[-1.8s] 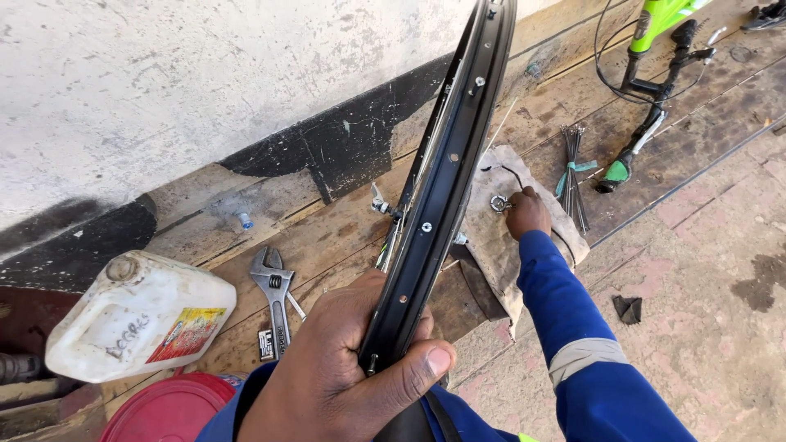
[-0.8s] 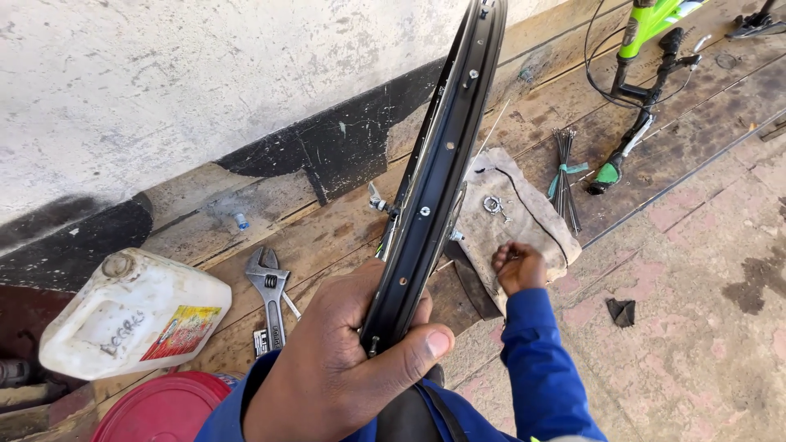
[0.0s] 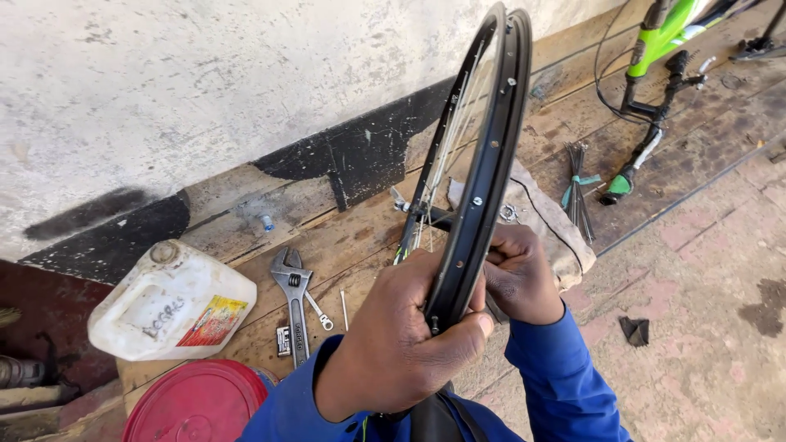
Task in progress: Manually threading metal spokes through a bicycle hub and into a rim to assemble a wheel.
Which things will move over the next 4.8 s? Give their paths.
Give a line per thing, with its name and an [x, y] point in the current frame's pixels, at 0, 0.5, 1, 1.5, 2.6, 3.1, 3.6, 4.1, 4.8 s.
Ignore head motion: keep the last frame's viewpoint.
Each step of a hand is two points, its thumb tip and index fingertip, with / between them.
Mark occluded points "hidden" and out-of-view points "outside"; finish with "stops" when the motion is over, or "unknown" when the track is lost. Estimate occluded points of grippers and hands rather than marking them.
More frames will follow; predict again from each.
black bicycle wheel with spokes: [464, 203] [454, 205] [446, 205] [443, 206] [440, 212] [442, 203] [458, 200] [463, 199] [457, 205]
small silver spoke nipple: hidden hidden hidden hidden hidden hidden hidden [579, 252] [516, 273]
left hand: [482, 318]/[466, 321] [481, 311]/[501, 271] [475, 306]/[494, 234] [464, 309]/[489, 252] [483, 313]/[485, 285] [490, 296]/[473, 289] [514, 307]/[503, 293] [527, 308]/[514, 285] [538, 292]/[518, 279]
right hand: [457, 254]/[451, 259] [470, 245]/[470, 243] [472, 241]/[465, 226] [470, 241]/[478, 243] [509, 205]/[504, 212] [521, 295]/[518, 282] [526, 295]/[521, 281] [595, 267]/[583, 241] [527, 287]/[526, 272]

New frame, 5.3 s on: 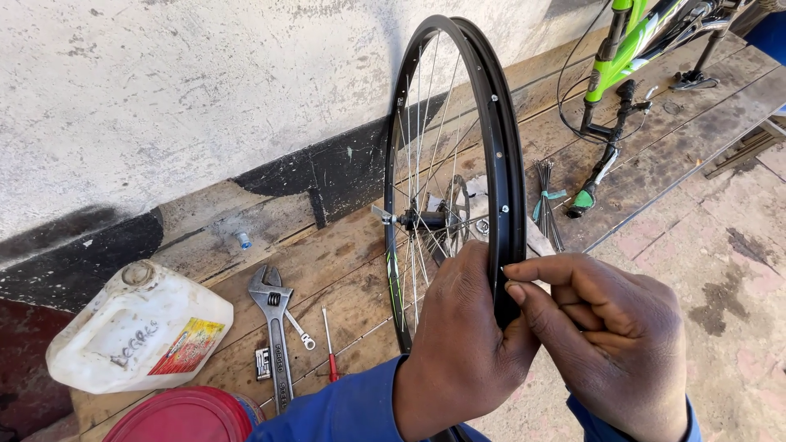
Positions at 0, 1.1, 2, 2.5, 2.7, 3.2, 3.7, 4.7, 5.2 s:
black bicycle wheel with spokes: [450, 216] [452, 216] [450, 214] [449, 214] [448, 214] [449, 215] [450, 214] [452, 221] [432, 218]
small silver spoke nipple: [507, 279] hidden hidden [506, 276] [504, 274] [503, 273] [496, 275] [482, 279] [419, 277]
left hand: [527, 293]/[507, 285] [521, 295]/[510, 286] [517, 291]/[511, 284] [522, 302]/[514, 277] [519, 296]/[509, 285] [516, 294]/[508, 285] [520, 294]/[509, 289] [490, 321]/[487, 297] [437, 322]/[434, 304]
right hand: [516, 286]/[511, 278] [531, 284]/[516, 279] [521, 283]/[512, 278] [508, 285]/[511, 271] [508, 279]/[513, 281] [507, 280]/[517, 286] [508, 280]/[513, 282] [556, 243]/[556, 262] [487, 217]/[473, 218]

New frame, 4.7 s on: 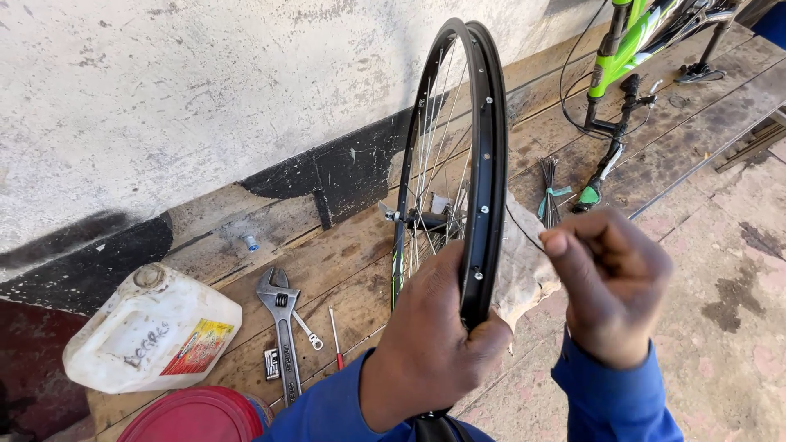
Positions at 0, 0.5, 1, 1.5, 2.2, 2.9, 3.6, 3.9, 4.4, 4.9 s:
black bicycle wheel with spokes: [448, 219] [428, 216] [434, 218] [453, 237] [444, 233] [455, 232] [450, 222] [444, 213] [457, 211] [448, 218]
small silver spoke nipple: [479, 275] [417, 274] [419, 290] hidden hidden hidden hidden hidden hidden hidden
left hand: [488, 316]/[485, 292] [435, 318]/[432, 301] [434, 332]/[437, 310] [478, 292]/[458, 239] [465, 267]/[459, 231] [485, 278]/[468, 282] [497, 276]/[451, 288] [494, 261]/[479, 266] [505, 267]/[480, 268] [497, 270]/[466, 273]
right hand: [552, 237]/[553, 256] [488, 215]/[473, 216] [441, 235]/[433, 243] [431, 266]/[440, 279] [448, 259]/[452, 290] [459, 267]/[460, 285] [448, 253]/[442, 250] [501, 241]/[495, 237] [504, 295]/[499, 278] [485, 305]/[485, 297]

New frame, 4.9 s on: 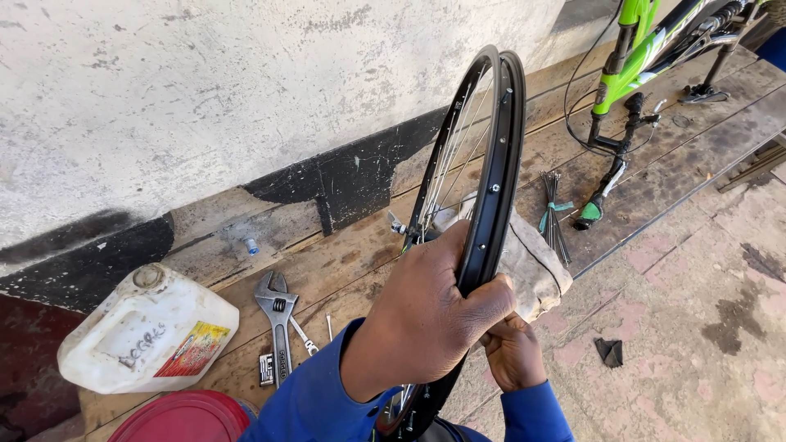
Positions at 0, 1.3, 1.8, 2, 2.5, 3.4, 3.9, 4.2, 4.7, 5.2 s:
small silver spoke nipple: hidden hidden [512, 252] [510, 251] [510, 250] [510, 250] [509, 252] [509, 253] [509, 256] [478, 251]
left hand: [505, 285]/[473, 287] [540, 289]/[508, 285] [536, 280]/[504, 281] [539, 282]/[501, 282] [538, 281]/[499, 282] [527, 284]/[511, 268] [535, 286]/[504, 278] [537, 285]/[509, 277] [530, 287]/[508, 277] [532, 288]/[501, 281]
right hand: [486, 319]/[487, 310] [574, 256]/[582, 253] [516, 253]/[518, 237] [513, 250]/[516, 234] [509, 243]/[518, 255] [512, 249]/[511, 227] [502, 243]/[529, 257] [502, 243]/[538, 263] [513, 256]/[511, 242] [504, 247]/[516, 254]

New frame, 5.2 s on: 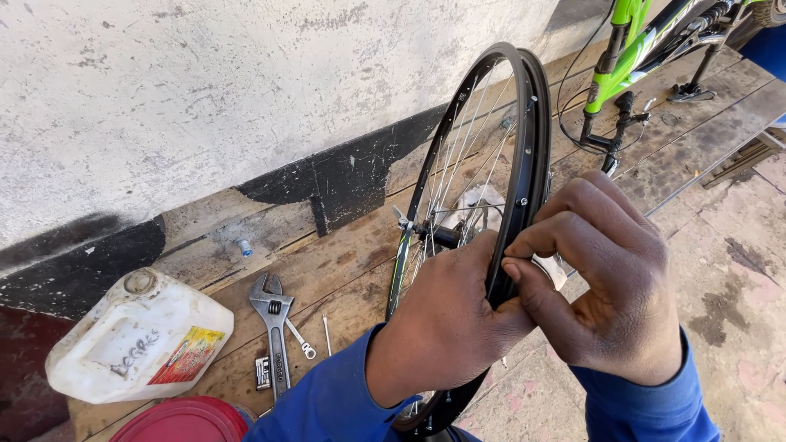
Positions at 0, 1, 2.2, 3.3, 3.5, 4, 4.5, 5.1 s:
black bicycle wheel with spokes: [462, 233] [457, 210] [456, 229] [475, 265] [473, 260] [480, 278] [480, 275] [458, 275]
small silver spoke nipple: hidden hidden hidden [357, 270] [358, 268] [366, 290] [353, 291] [297, 265]
small silver spoke nipple: [483, 257] [427, 249] [440, 166] [489, 237] [485, 226] [503, 257] [483, 254] [416, 249]
left hand: [535, 292]/[503, 285] [455, 279]/[445, 267] [441, 271]/[425, 240] [481, 309]/[480, 315] [485, 301]/[482, 307] [492, 310]/[496, 314] [497, 310]/[501, 314] [452, 311]/[455, 319]
right hand: [510, 254]/[521, 259] [473, 255]/[476, 211] [445, 289]/[469, 299] [550, 282]/[530, 287] [543, 299]/[520, 302] [507, 307]/[491, 303] [492, 317]/[483, 315] [461, 332]/[454, 325]

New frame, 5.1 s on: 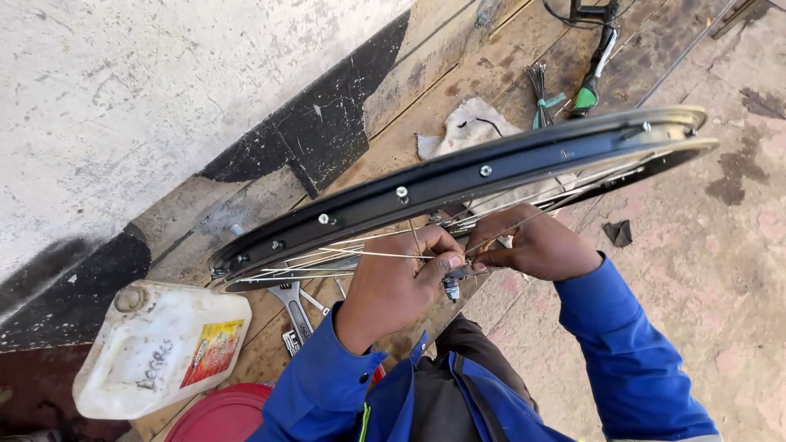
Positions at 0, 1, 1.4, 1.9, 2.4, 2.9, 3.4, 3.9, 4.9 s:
black bicycle wheel with spokes: [454, 209] [449, 199] [444, 186] [448, 209] [462, 228] [438, 203] [408, 162] [396, 162] [386, 121]
small silver spoke nipple: [276, 244] [285, 236] [298, 223] [286, 266] [300, 297] [269, 267] hidden hidden hidden
small silver spoke nipple: [402, 192] [447, 179] [452, 152] [451, 199] [477, 231] [428, 194] hidden hidden hidden
left hand: [455, 250]/[460, 259] [451, 245]/[453, 250] [456, 234]/[457, 238] [397, 283]/[447, 246] [437, 266]/[439, 233] [408, 234]/[449, 234] [356, 185]/[409, 189] [323, 252]/[328, 257] [410, 148]/[429, 157]
right hand: [471, 266]/[462, 261] [550, 186]/[574, 181] [538, 196]/[554, 160] [544, 224]/[547, 207] [533, 230]/[594, 168] [522, 200]/[537, 195] [464, 182]/[443, 183] [448, 170]/[441, 181] [618, 165]/[608, 176]

